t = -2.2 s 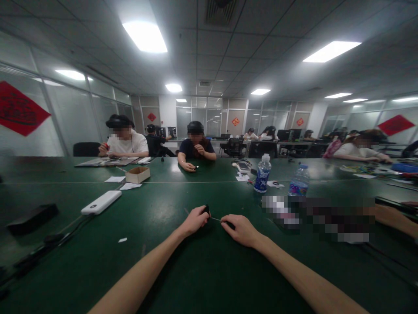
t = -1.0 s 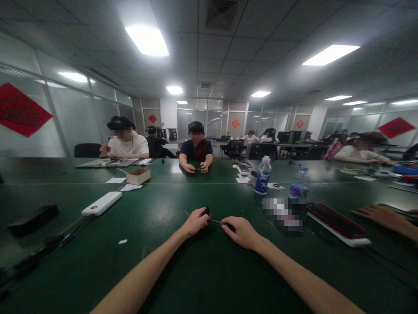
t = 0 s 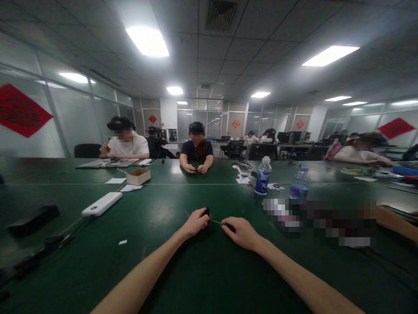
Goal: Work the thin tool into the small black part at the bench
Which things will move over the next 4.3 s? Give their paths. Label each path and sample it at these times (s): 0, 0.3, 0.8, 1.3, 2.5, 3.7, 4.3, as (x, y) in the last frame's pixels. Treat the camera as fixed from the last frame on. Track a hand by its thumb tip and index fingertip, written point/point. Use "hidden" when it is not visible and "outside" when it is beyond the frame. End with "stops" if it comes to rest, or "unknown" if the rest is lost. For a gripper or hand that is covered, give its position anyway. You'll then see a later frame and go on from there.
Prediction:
left hand: (208, 218)/(210, 220) (209, 218)/(210, 220) (209, 217)/(210, 220) (207, 219)/(210, 220) (216, 220)/(212, 220) (219, 225)/(213, 222) (220, 226)/(214, 223)

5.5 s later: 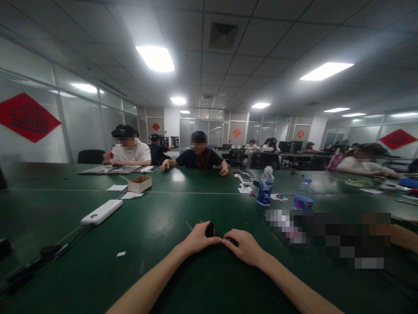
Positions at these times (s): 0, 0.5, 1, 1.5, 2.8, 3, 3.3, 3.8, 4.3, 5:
left hand: (223, 239)/(215, 235) (223, 239)/(215, 235) (223, 238)/(216, 235) (223, 238)/(215, 234) (217, 227)/(214, 232) (217, 227)/(215, 230) (216, 227)/(215, 227) (217, 231)/(215, 229) stops

